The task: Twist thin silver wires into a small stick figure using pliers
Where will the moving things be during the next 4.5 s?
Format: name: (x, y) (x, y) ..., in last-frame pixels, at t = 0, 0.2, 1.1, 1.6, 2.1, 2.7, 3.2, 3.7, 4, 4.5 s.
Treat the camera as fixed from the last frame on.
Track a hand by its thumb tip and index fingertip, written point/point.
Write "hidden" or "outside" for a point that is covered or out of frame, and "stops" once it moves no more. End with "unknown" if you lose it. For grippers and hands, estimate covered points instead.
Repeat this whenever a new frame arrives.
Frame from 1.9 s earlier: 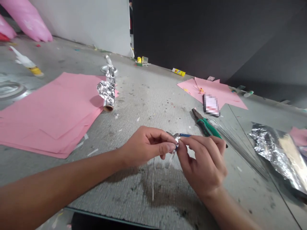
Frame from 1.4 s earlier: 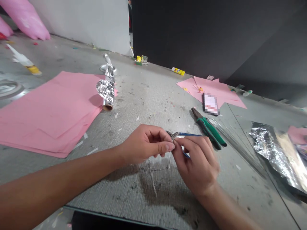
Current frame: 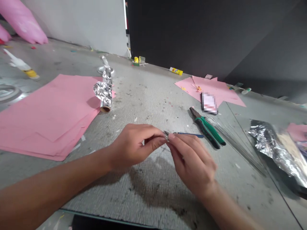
silver wire stick figure: (167, 139) (162, 131) (184, 136) (178, 127) (172, 140) (173, 132) (197, 110) outside (273, 18) (265, 31)
left hand: (165, 140)/(165, 141) (159, 129)/(158, 137) (166, 135)/(162, 142) (169, 137)/(162, 142) (172, 146)/(172, 155) (173, 148)/(170, 154) (192, 125)/(186, 129) outside/(213, 24) (214, 11)/(206, 32) (204, 10)/(197, 43)
right hand: (172, 146)/(167, 137) (180, 142)/(185, 135) (183, 134)/(177, 132) (186, 132)/(187, 135) (176, 134)/(175, 150) (175, 134)/(176, 150) (196, 110)/(194, 131) outside/(239, 20) (227, 27)/(223, 37) (212, 40)/(212, 44)

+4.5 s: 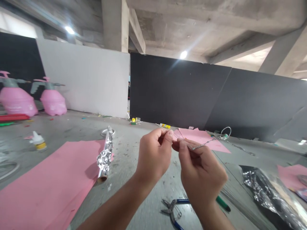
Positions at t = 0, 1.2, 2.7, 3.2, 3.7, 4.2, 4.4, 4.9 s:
silver wire stick figure: (201, 145) (206, 135) (189, 168) (191, 140) (196, 146) (195, 152) (192, 154) (197, 151)
left hand: (173, 131)/(174, 142) (178, 137)/(181, 145) (167, 136)/(167, 146) (169, 135)/(174, 134) (175, 138)/(178, 138) (176, 134)/(172, 145) (174, 137)/(172, 146) (175, 146)/(167, 150)
right hand: (180, 144)/(181, 148) (189, 136)/(194, 137) (180, 143)/(175, 138) (185, 133)/(177, 141) (182, 134)/(182, 148) (181, 135)/(179, 151) (180, 136)/(179, 152) (184, 133)/(178, 146)

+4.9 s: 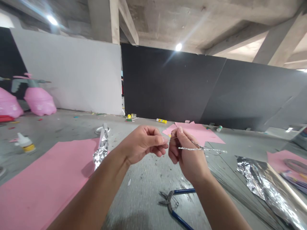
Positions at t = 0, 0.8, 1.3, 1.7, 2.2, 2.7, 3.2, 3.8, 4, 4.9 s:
silver wire stick figure: (191, 144) (189, 151) (193, 149) (194, 143) (195, 139) (195, 137) (174, 144) (167, 130) (163, 126) (159, 124)
left hand: (169, 139)/(161, 144) (170, 139)/(169, 145) (172, 141)/(170, 147) (175, 142)/(173, 149) (176, 139)/(170, 151) (179, 145)/(169, 156) (182, 154)/(176, 155) (172, 133)/(172, 134) (168, 128)/(168, 126) (169, 129)/(165, 127)
right hand: (178, 126)/(172, 139) (166, 140)/(170, 134) (173, 138)/(169, 140) (174, 134)/(170, 143) (176, 131)/(174, 141) (176, 132)/(176, 147) (176, 146)/(185, 159) (172, 138)/(174, 147) (174, 132)/(175, 141) (169, 134)/(167, 139)

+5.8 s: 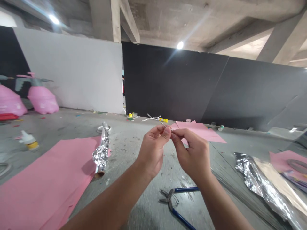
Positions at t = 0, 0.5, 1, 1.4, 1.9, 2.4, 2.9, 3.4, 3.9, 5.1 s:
silver wire stick figure: (158, 121) (159, 122) (158, 122) (164, 131) (162, 129) (170, 129) (170, 120) (165, 124) (161, 122) (165, 124)
left hand: (173, 126)/(171, 130) (172, 129)/(170, 133) (171, 127)/(171, 131) (170, 130)/(177, 128) (171, 130)/(175, 131) (172, 131)/(176, 133) (171, 130)/(170, 132) (171, 136)/(168, 142) (171, 131)/(170, 138) (165, 124)/(167, 122)
right hand: (173, 134)/(170, 137) (174, 136)/(169, 137) (175, 133)/(173, 132) (175, 133)/(173, 130) (175, 136)/(173, 134) (175, 137)/(173, 138) (175, 133)/(171, 135) (173, 141)/(172, 146) (177, 136)/(176, 141) (189, 135)/(189, 131)

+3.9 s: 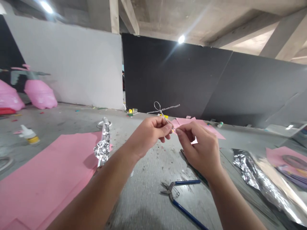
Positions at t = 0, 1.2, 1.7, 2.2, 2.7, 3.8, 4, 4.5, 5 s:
silver wire stick figure: (164, 117) (168, 119) (170, 120) (170, 121) (169, 119) (147, 166) (149, 170) (153, 179) (154, 184)
blue-handled pliers: (176, 194) (176, 194) (176, 194) (176, 194) (176, 194) (193, 200) (188, 206) (186, 215) (187, 215)
left hand: (175, 126)/(173, 132) (168, 119)/(170, 117) (172, 120)/(171, 118) (173, 121)/(173, 120) (170, 119)/(170, 117) (144, 168)/(146, 165) (146, 171)/(148, 173) (151, 180)/(152, 185) (152, 184)/(157, 184)
right hand: (179, 131)/(179, 136) (192, 130)/(193, 126) (196, 125)/(191, 129) (198, 126)/(193, 127) (198, 124)/(195, 125) (185, 194)/(175, 183) (180, 199)/(170, 190) (175, 212)/(168, 206) (176, 210)/(169, 204)

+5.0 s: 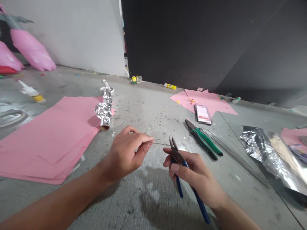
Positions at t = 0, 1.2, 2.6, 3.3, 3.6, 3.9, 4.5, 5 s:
silver wire stick figure: (152, 142) (156, 146) (158, 151) (156, 147) (151, 147) (142, 135) (160, 154) (150, 169)
blue-handled pliers: (181, 169) (181, 167) (177, 160) (178, 159) (176, 157) (176, 153) (173, 158) (173, 158)
left hand: (150, 141)/(154, 142) (149, 145)/(155, 144) (152, 150)/(155, 150) (155, 147)/(159, 145) (155, 145)/(158, 146) (147, 132)/(150, 139) (167, 150)/(166, 158) (165, 151)/(160, 162)
right hand: (171, 164)/(165, 160) (171, 162)/(165, 158) (170, 162)/(168, 145) (168, 158)/(168, 149) (170, 157)/(170, 147) (168, 155)/(172, 142) (172, 151)/(169, 158) (174, 152)/(173, 159)

